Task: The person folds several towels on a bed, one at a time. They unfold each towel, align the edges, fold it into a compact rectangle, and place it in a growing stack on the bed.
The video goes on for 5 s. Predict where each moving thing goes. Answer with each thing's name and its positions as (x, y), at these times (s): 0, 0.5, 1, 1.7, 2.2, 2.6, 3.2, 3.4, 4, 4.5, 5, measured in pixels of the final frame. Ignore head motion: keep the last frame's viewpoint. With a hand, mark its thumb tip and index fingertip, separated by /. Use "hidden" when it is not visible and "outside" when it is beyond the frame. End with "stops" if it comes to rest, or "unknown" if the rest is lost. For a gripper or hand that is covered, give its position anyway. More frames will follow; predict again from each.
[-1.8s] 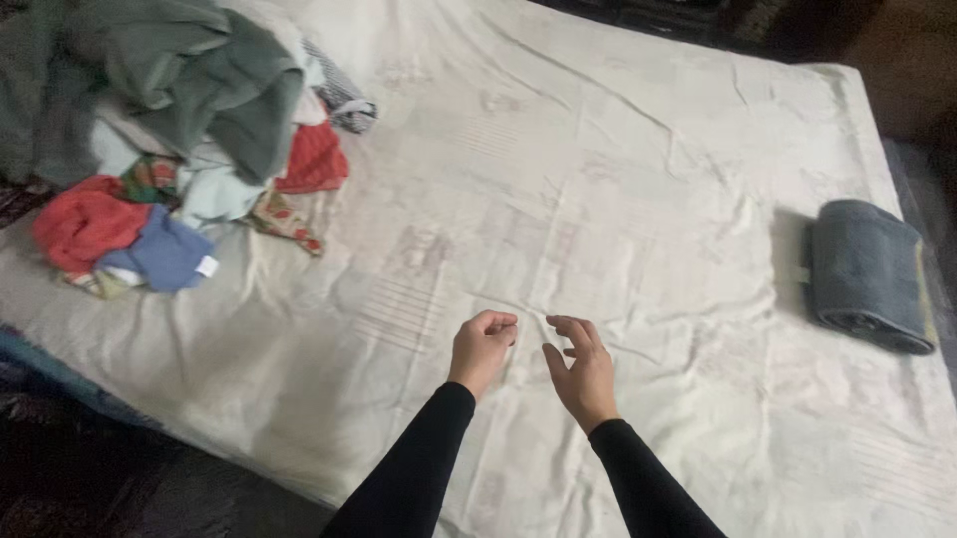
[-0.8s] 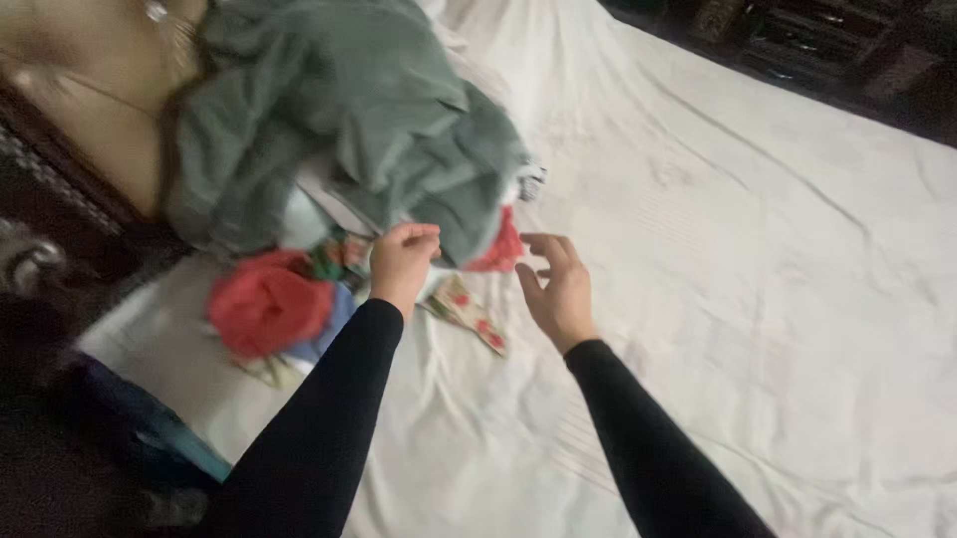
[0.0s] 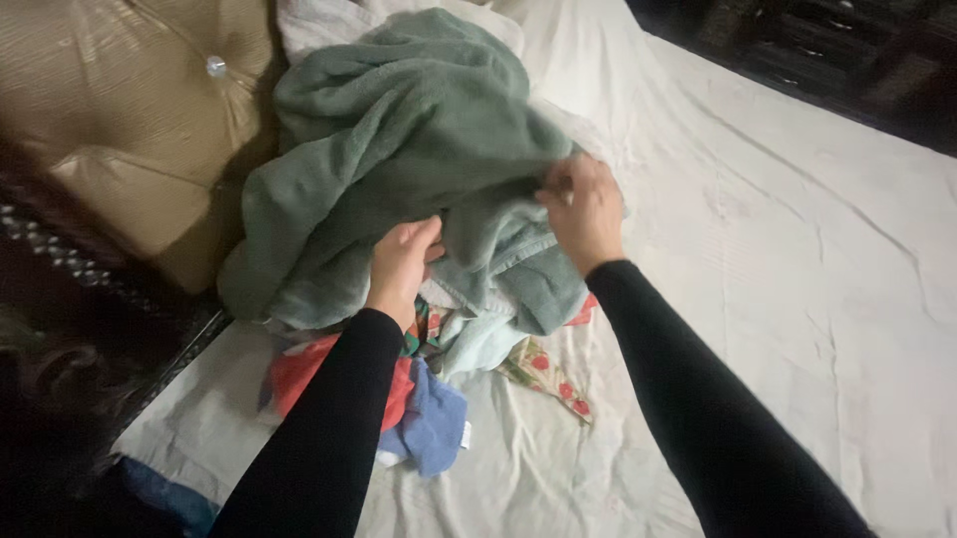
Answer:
green towel: (411, 172) (506, 220) outside (899, 527) (857, 532) (837, 524) (819, 500) (825, 495) (956, 501) (916, 507) (925, 461)
left hand: (432, 222)/(435, 224) (521, 215)/(532, 209) outside (693, 377)/(662, 368) outside outside outside/(786, 511) (764, 520)/(742, 493) outside/(810, 517) (864, 478)/(810, 430) (873, 430)/(873, 385)
right hand: (552, 194)/(560, 177) (851, 360)/(853, 346) outside/(913, 511) outside outside outside outside outside outside outside outside

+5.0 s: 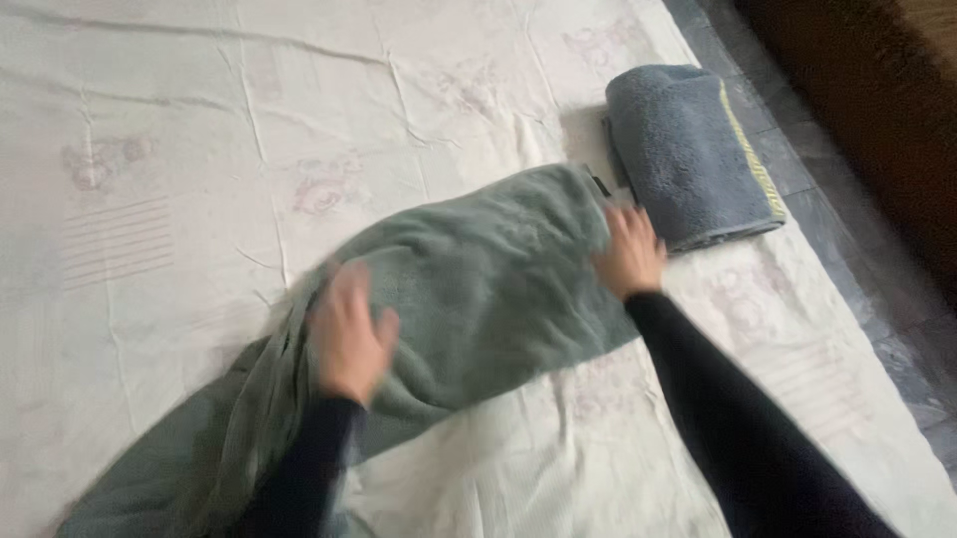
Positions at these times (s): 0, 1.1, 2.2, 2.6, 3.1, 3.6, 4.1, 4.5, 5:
green towel: (419, 329) (446, 442) (440, 451) (331, 510) (352, 499) (377, 461) (303, 522) outside outside
left hand: (389, 315)/(357, 271) (356, 532)/outside outside/(143, 526) (90, 513)/(85, 503) outside outside outside outside outside
right hand: (599, 259)/(611, 207) (743, 419)/(773, 390) (261, 512)/(220, 494) (311, 392)/(302, 361) (270, 398)/(256, 381) outside (49, 537)/(58, 531) outside outside

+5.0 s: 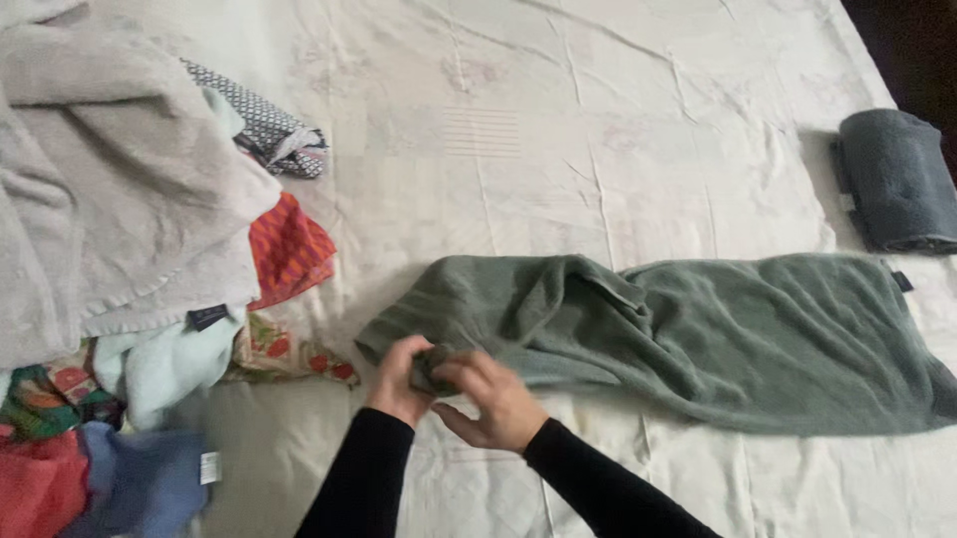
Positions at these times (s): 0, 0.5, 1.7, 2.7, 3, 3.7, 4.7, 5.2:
green towel: (643, 332) (565, 318) (553, 331) (515, 328) (493, 328) (488, 331) (532, 347) (570, 340)
left hand: (431, 337)/(434, 343) (291, 329)/(294, 305) (370, 279)/(388, 277) (340, 277)/(349, 278) (355, 261)/(363, 274) (373, 394)/(348, 395) (437, 310)/(441, 271) (501, 307)/(483, 262)
right hand: (440, 412)/(441, 371) (588, 367)/(589, 342) (592, 337)/(569, 366) (393, 272)/(380, 269) (396, 258)/(381, 232) (407, 225)/(388, 212) (609, 291)/(600, 263) (606, 292)/(602, 262)

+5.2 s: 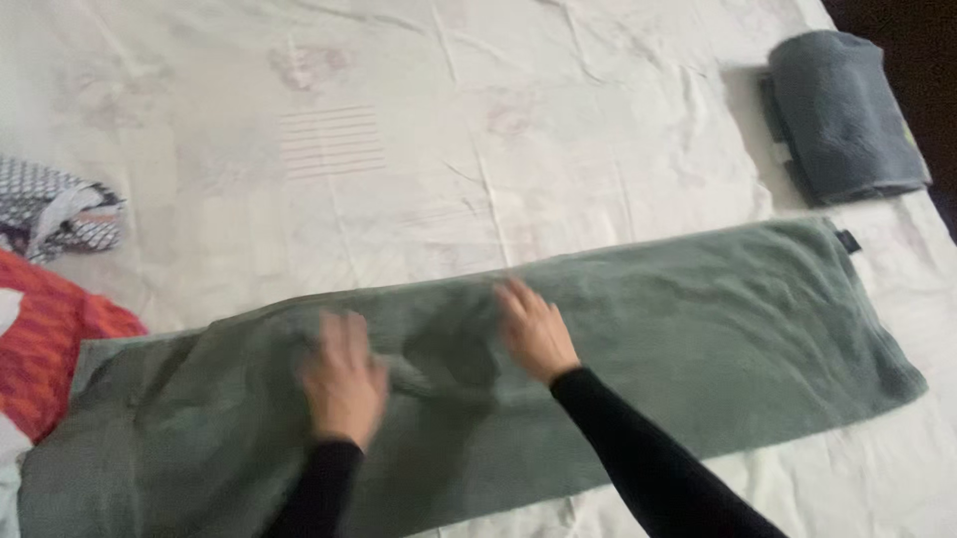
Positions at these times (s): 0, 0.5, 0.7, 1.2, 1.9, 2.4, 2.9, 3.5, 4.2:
green towel: (464, 396) (490, 370) (490, 370) (568, 377) (619, 377) (620, 374) (643, 374) (467, 372) (429, 395)
left hand: (381, 362)/(350, 313) (474, 460)/(489, 396) (517, 471)/(517, 427) (639, 426)/(626, 388) (771, 456)/(760, 416) (796, 429)/(786, 424) (841, 421)/(852, 379) (579, 386)/(565, 385) (592, 431)/(549, 406)
right hand: (510, 318)/(500, 284) (664, 414)/(670, 372) (704, 435)/(712, 396) (806, 334)/(811, 319) (789, 255)/(804, 250) (803, 265)/(811, 265) (859, 298)/(846, 303) (621, 337)/(625, 318) (703, 366)/(746, 345)

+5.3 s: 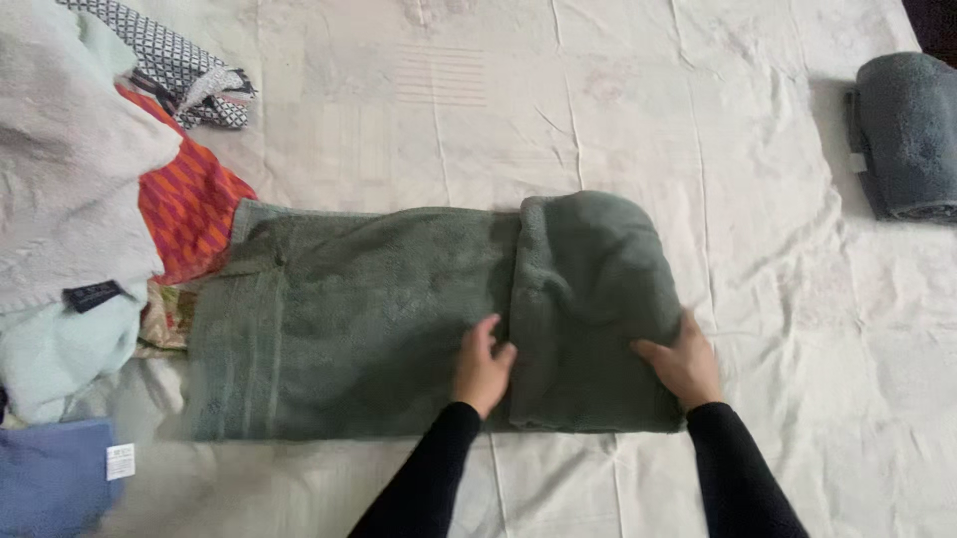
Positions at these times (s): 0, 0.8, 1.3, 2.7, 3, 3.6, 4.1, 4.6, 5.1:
green towel: (456, 321) (369, 330) (272, 310) (695, 433) (848, 445) outside (929, 129) outside outside
left hand: (512, 347)/(494, 316) (402, 350)/(386, 308) (209, 347)/(236, 353) (573, 396)/(573, 395) (740, 408)/(700, 388) outside/(916, 201) (852, 209)/(810, 176) (877, 236)/(878, 225) (796, 374)/(787, 356)
right hand: (637, 342)/(673, 314) (468, 366)/(502, 337) (217, 408)/(276, 324) (809, 468)/(760, 391) outside/(892, 402) outside (943, 207)/(955, 182) outside (817, 378)/(822, 340)

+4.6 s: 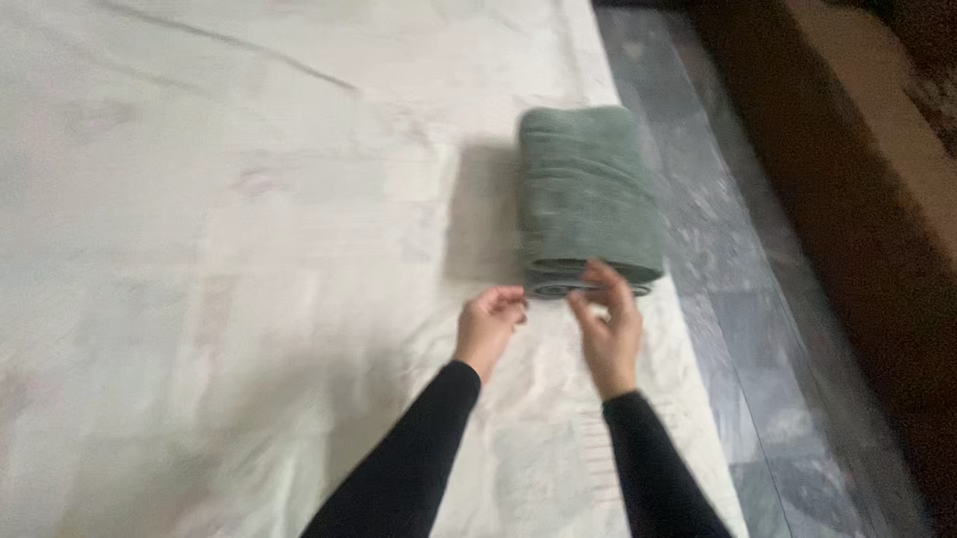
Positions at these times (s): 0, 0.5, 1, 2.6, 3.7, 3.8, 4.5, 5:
light gray towel: outside outside outside outside (149, 427) (139, 432) (144, 437) (156, 395)
left hand: (518, 309)/(525, 296) (227, 505)/(243, 481) outside outside (159, 471)/(167, 442) (175, 474)/(185, 447) (247, 420)/(262, 423) (283, 448)/(281, 469)
right hand: (572, 298)/(591, 268) (240, 511)/(247, 464) outside outside (354, 466)/(392, 445) (335, 469)/(377, 443) (360, 391)/(373, 362) (436, 260)/(437, 201)

